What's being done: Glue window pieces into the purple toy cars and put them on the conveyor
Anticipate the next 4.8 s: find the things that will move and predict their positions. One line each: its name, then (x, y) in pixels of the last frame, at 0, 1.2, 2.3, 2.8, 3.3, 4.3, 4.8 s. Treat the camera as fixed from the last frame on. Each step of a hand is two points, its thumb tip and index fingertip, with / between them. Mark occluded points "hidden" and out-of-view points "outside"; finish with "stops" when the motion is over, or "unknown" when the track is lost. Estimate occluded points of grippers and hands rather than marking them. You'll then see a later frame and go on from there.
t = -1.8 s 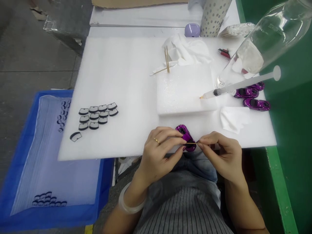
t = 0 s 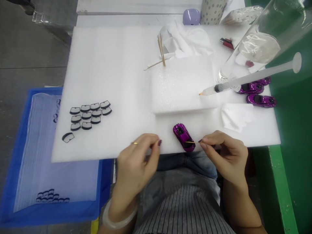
thin wooden stick: (193, 142) (136, 115) stops
small white wiping cloth: (237, 116) (237, 116) hidden hidden hidden hidden (170, 154)
clear plastic bottle: (268, 38) (268, 38) (260, 44) hidden hidden (279, 13) (279, 13)
black-edged window piece: (68, 137) (68, 137) (68, 137) (65, 134) (62, 140) (190, 152) (170, 154)
left hand: (157, 142)/(160, 147) (186, 143)/(182, 127) (141, 119)/(147, 107) (52, 145)/(63, 136) (56, 141)/(61, 135) (187, 171)/(193, 154) (171, 163)/(177, 147)
right hand: (203, 146)/(203, 144) (247, 107)/(245, 109) outside unknown

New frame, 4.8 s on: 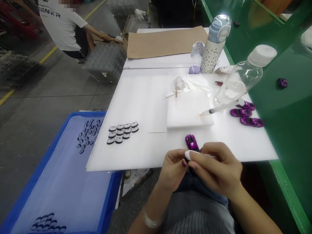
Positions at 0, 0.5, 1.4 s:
small white wiping cloth: (189, 155) (206, 146) (198, 150)
black-edged window piece: (186, 159) (193, 153) hidden
left hand: (189, 162)/(191, 153) (192, 157)/(194, 149) (193, 156)/(193, 142)
right hand: (196, 161)/(191, 156) (209, 148)/(206, 146) (201, 154)/(198, 150)

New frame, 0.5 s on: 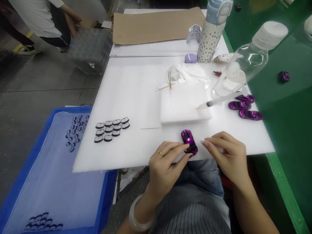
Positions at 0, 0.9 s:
small white wiping cloth: (203, 142) (195, 146)
left hand: (189, 153)/(190, 146) (189, 152)/(189, 138)
right hand: (206, 144)/(204, 142) (197, 150)/(195, 146)

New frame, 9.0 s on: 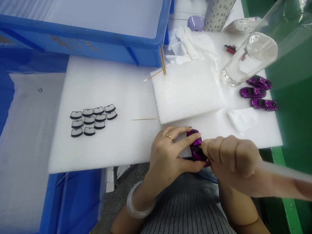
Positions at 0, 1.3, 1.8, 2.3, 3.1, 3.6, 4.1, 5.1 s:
purple toy car: (197, 145) (195, 140) (196, 139) stops
small white wiping cloth: (243, 120) (243, 120) (294, 96) outside hidden hidden (239, 148) (204, 141)
clear plastic bottle: (263, 42) (263, 42) (263, 42) (263, 42) hidden hidden (280, 44) (280, 44)
glue syringe: (266, 168) (230, 109) (224, 107) stops
black-edged window piece: (90, 131) (90, 131) hidden hidden (135, 137) (178, 154) (187, 154) (200, 147)
left hand: (208, 156)/(199, 135) (201, 152)/(201, 134) (94, 127)/(101, 122) (93, 127)/(102, 122) (131, 135)/(139, 132) (182, 160)/(191, 137) (179, 150)/(187, 140) (200, 149)/(202, 141)
right hand: (247, 163)/(249, 173) (286, 113)/(251, 101) unknown

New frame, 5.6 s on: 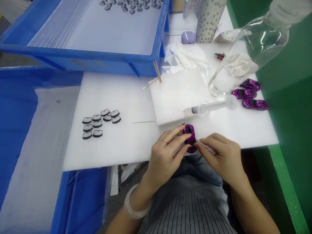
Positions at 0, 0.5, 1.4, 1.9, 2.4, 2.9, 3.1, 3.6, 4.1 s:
purple toy car: (190, 138) (190, 138) (197, 136) (233, 151) (275, 168) outside stops
purple toy car: hidden hidden (293, 44) (293, 44) (299, 76) (175, 146) (182, 156) (181, 151) (178, 149)
small white wiping cloth: (199, 141) (199, 141) (229, 125) stops
glue syringe: (211, 107) (211, 107) (211, 107) (211, 107) (211, 107) (211, 107) (206, 103) (260, 157) (232, 140)
left hand: (187, 143)/(191, 135) (186, 142)/(191, 135) (197, 155)/(187, 126) (191, 148)/(190, 137) (188, 144)/(192, 137) (177, 153)/(181, 144) (187, 161)/(191, 146) (188, 155)/(187, 139) (188, 155)/(187, 139)
right hand: (198, 144)/(198, 144) (197, 142)/(199, 144) (203, 138)/(209, 127) (300, 80)/(304, 77) (289, 84)/(291, 83) (193, 126)/(198, 122) (198, 108)/(194, 107) outside/(232, 166) (296, 141)/(224, 154)

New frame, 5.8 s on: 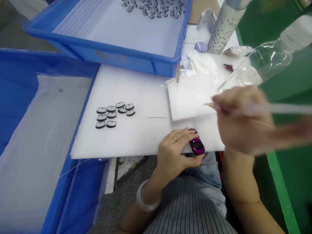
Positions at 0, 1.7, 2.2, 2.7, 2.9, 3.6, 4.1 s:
purple toy car: (196, 142) (201, 137) stops
small white wiping cloth: hidden (297, 51) outside (239, 126) (204, 145) (267, 131) (199, 144)
clear plastic bottle: (261, 62) (264, 74) (303, 68) (284, 63) stops
glue syringe: (261, 108) (218, 104) stops
black-edged window piece: (111, 124) (122, 123) (194, 137) (194, 142) (193, 143) (198, 142) (195, 142)
left hand: (200, 151)/(198, 137) (121, 127)/(126, 117) (190, 138)/(196, 131) (194, 143)/(198, 137) (196, 145)/(198, 137) (196, 144)/(199, 136) (199, 144)/(199, 136)
right hand: (257, 96)/(213, 113) (291, 52)/outside outside unknown

